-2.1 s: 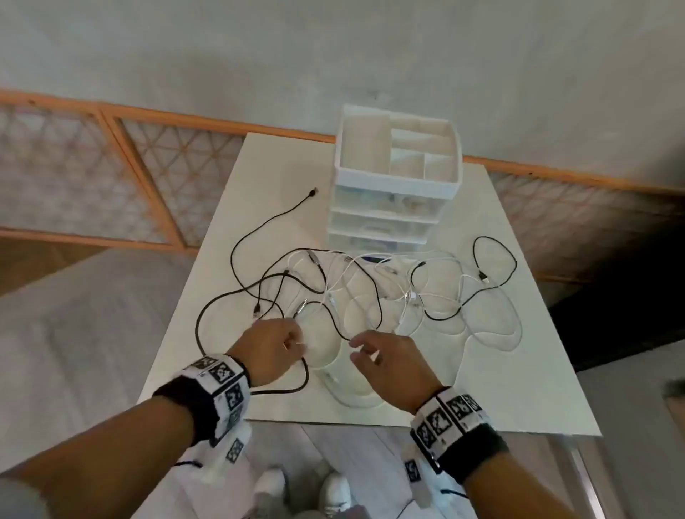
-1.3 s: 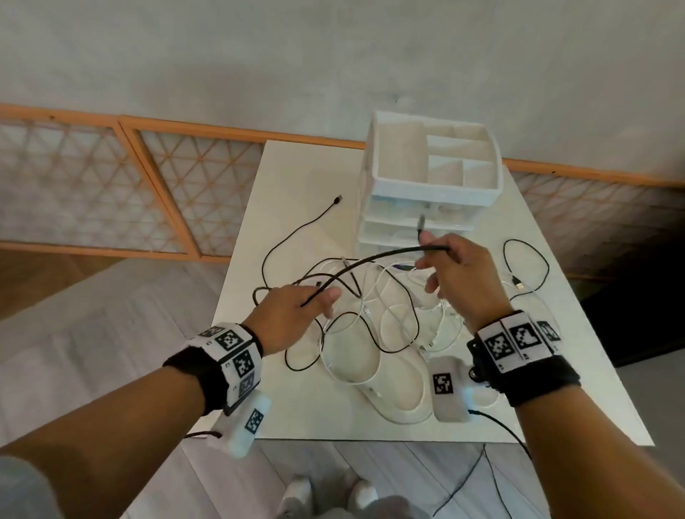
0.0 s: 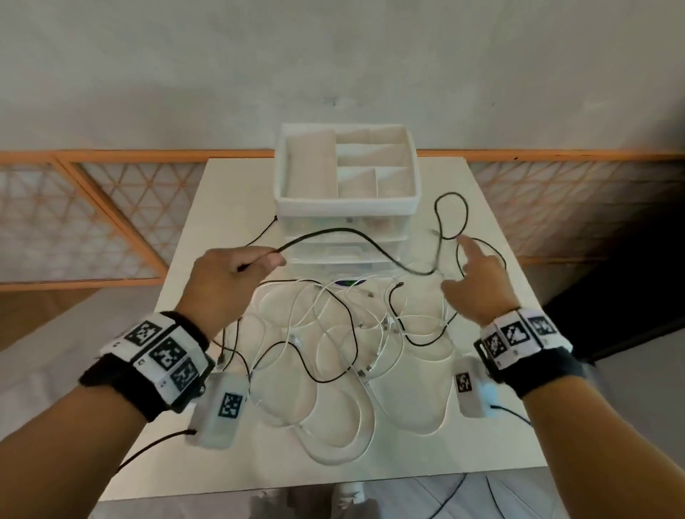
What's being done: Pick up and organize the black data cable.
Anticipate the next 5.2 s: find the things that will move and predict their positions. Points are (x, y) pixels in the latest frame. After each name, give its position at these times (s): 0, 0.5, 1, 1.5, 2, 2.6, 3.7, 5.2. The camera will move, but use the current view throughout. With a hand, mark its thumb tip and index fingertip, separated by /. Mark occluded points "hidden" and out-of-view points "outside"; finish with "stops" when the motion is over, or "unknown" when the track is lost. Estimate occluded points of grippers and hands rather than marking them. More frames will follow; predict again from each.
thick black data cable: (375, 245) (344, 288) (329, 314) (280, 270) (302, 221) (310, 233) (339, 220) (362, 261)
thin white data cable: (305, 412) (305, 412) (305, 412) (322, 317) (330, 243) (310, 237) (380, 185) (400, 230)
left hand: (276, 253)/(285, 256) (269, 315)/(271, 340) (238, 296)/(244, 311) (207, 279)/(211, 292) (269, 265)/(280, 282) (251, 222)/(241, 254) (220, 232)/(201, 272) (249, 238)/(253, 262)
right hand: (447, 280)/(455, 234) (368, 266)/(373, 263) (271, 424)/(278, 390) (325, 273)/(318, 276) (330, 214)/(328, 195) (330, 292)/(354, 264) (417, 111)/(431, 131) (455, 233)/(458, 203)

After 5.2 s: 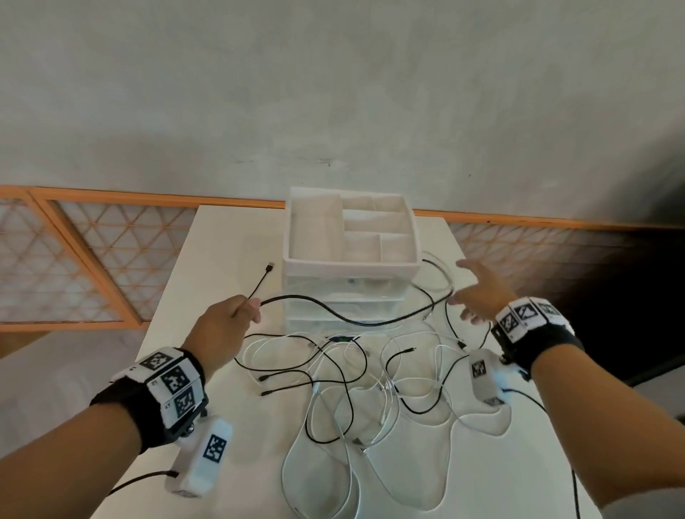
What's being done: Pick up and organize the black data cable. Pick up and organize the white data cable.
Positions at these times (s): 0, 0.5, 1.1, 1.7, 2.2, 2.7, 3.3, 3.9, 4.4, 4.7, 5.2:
thick black data cable: (366, 323) (364, 329) (369, 353) (305, 322) (332, 343) (286, 345) (299, 322) (367, 358) (304, 335) (316, 331) (353, 330)
thin white data cable: (396, 289) (364, 335) (333, 342) (331, 328) (329, 314) (322, 309) (304, 305) (339, 332) (330, 325) (334, 323) hidden
flat white data cable: (321, 498) (321, 498) (295, 483) (326, 340) (312, 292) (362, 387) (367, 213) (413, 237) (397, 193) (389, 155) (430, 155)
left hand: (256, 298)/(258, 323) (299, 318)/(290, 344) (268, 359)/(245, 399) (259, 310)/(279, 328) (283, 328)/(288, 360) (258, 294)/(227, 329) (230, 271)/(236, 299) (308, 355)/(300, 373) (270, 319)/(263, 343) (287, 291)/(288, 312) (336, 300)/(333, 323)
right hand: (452, 297)/(452, 267) (391, 351)/(398, 360) outside/(298, 494) (320, 332)/(307, 341) (357, 276)/(344, 286) (391, 321)/(386, 341) (424, 179)/(413, 195) (441, 172)/(459, 150) (442, 122)/(484, 83) (435, 134)/(468, 107) (470, 104)/(509, 85)

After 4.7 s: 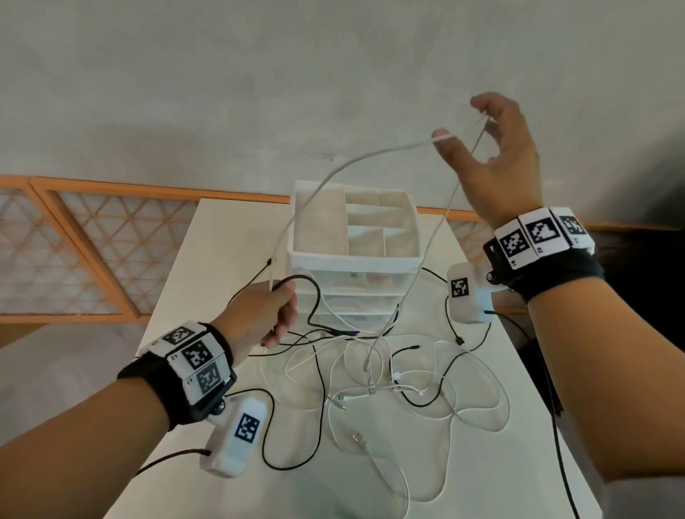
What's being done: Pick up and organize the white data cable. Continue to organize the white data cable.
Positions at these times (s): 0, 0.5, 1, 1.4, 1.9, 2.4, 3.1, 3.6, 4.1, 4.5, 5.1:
thick black data cable: (319, 323) (355, 322) (353, 326) (361, 308) (376, 309) (395, 277) (418, 270) (412, 310) (382, 350) (385, 356) (416, 335)
flat white data cable: (396, 149) (433, 152) (408, 172) (378, 234) (393, 204) (401, 225) (409, 237) (355, 334) (356, 355) (338, 345) (325, 361)
left hand: (291, 283)/(292, 304) (338, 293)/(336, 315) (324, 299)/(314, 316) (355, 230)/(340, 269) (291, 271)/(271, 303) (302, 314)/(293, 346) (320, 306)/(316, 336) (342, 318)/(341, 343) (274, 397)/(272, 412) (283, 369)/(284, 383) (319, 354)/(312, 376)
right hand: (441, 129)/(474, 103) (475, 101)/(514, 83) (443, 165)/(463, 137) (373, 266)/(376, 205) (462, 236)/(456, 242) (483, 189)/(480, 175) (500, 167)/(508, 156) (343, 362)/(346, 336) (366, 432)/(373, 429) (375, 372)/(367, 372) (309, 384)/(328, 366)

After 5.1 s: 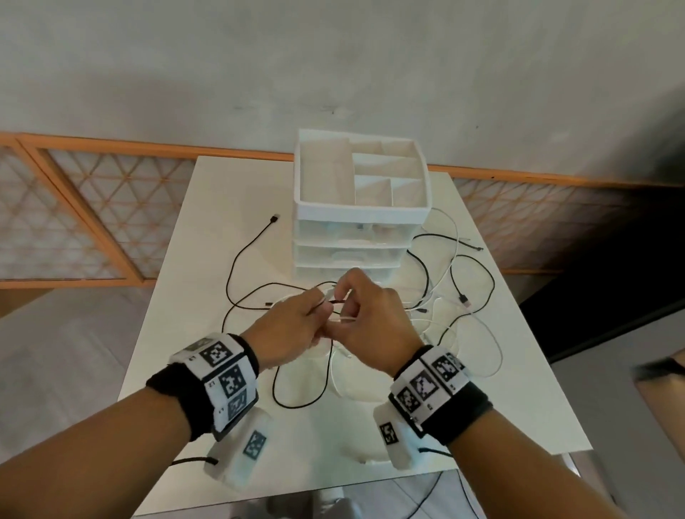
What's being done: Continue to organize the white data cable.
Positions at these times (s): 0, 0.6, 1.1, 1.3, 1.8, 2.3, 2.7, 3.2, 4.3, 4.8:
thick black data cable: (426, 278) (371, 311) (349, 292) (352, 292) (354, 294) (371, 282) (370, 251) (370, 289) (312, 268) (341, 271)
flat white data cable: (337, 305) (384, 198) (382, 209) (409, 164) (385, 219) (368, 282) (375, 232) (370, 271) (350, 231) (351, 228)
left hand: (331, 298)/(324, 319) (293, 280)/(278, 304) (259, 238)/(263, 256) (282, 247)/(272, 260) (282, 231)/(290, 255) (363, 258)/(354, 294) (306, 283)/(309, 310) (288, 263)/(288, 294) (292, 257)/(274, 273) (236, 195)/(256, 223)
right hand: (322, 326)/(340, 309) (452, 165)/(445, 173) (465, 181)/(451, 207) (516, 87)/(483, 112) (457, 183)/(459, 149) (350, 300)/(350, 278) (424, 291)/(421, 275) (429, 310)/(427, 312) (415, 233)/(406, 241) (451, 234)/(442, 262)

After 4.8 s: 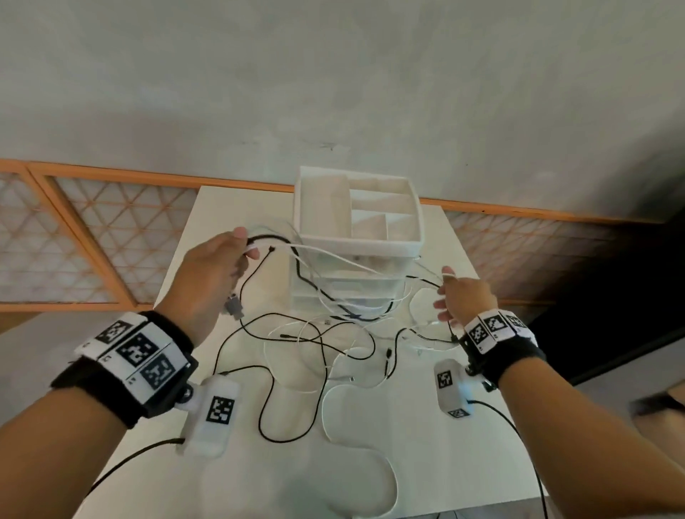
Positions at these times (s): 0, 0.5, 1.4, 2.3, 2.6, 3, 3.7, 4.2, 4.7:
thick black data cable: (337, 303) (338, 326) (340, 326) (387, 285) (393, 318) (374, 321) (354, 327) (363, 329) (370, 312)
flat white data cable: (348, 260) (401, 271) (396, 254) (387, 281) (378, 315) (369, 323) (349, 342) (378, 275) (376, 259)
left hand: (240, 228)/(257, 256) (284, 266)/(252, 293) (279, 268)/(270, 300) (346, 292)/(350, 319) (306, 309)/(315, 330) (311, 310)/(297, 329) (286, 335)/(275, 356) (306, 322)/(301, 339) (358, 265)/(358, 281)
right hand: (443, 267)/(435, 294) (450, 165)/(440, 165) (495, 225)/(486, 214) (423, 253)/(427, 239) (376, 368)/(397, 338) (313, 403)/(321, 367) (387, 378)/(390, 376) (478, 233)/(466, 220) (392, 247)/(394, 250)

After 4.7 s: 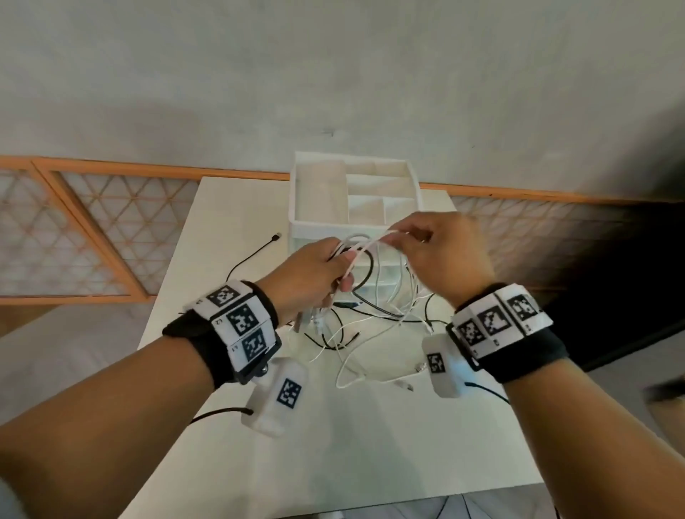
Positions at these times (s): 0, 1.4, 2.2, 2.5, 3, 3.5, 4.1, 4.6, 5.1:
thick black data cable: (364, 297) (337, 299) (372, 278) (386, 272) (364, 312) (380, 284) (384, 291) (393, 303) (376, 297)
flat white data cable: (369, 244) (346, 235) (369, 276) (376, 273) (338, 284) (382, 250) (368, 247) (363, 269) (356, 255)
thin black USB cable: (428, 319) (428, 319) (428, 319) (428, 319) (428, 319) (428, 319) (428, 319) (445, 304) (426, 245)
left hand: (351, 250)/(352, 267) (296, 263)/(294, 278) (313, 298)/(299, 329) (303, 293)/(300, 314) (258, 274)/(263, 292) (340, 236)/(347, 259) (316, 267)/(319, 291) (316, 278)/(305, 291) (322, 275)/(325, 279)
right hand: (386, 230)/(388, 234) (393, 231)/(391, 234) (427, 246)/(434, 249) (455, 251)/(444, 249) (491, 267)/(504, 233) (387, 271)/(394, 213) (438, 274)/(443, 244) (436, 333)/(441, 334) (424, 278)/(425, 287)

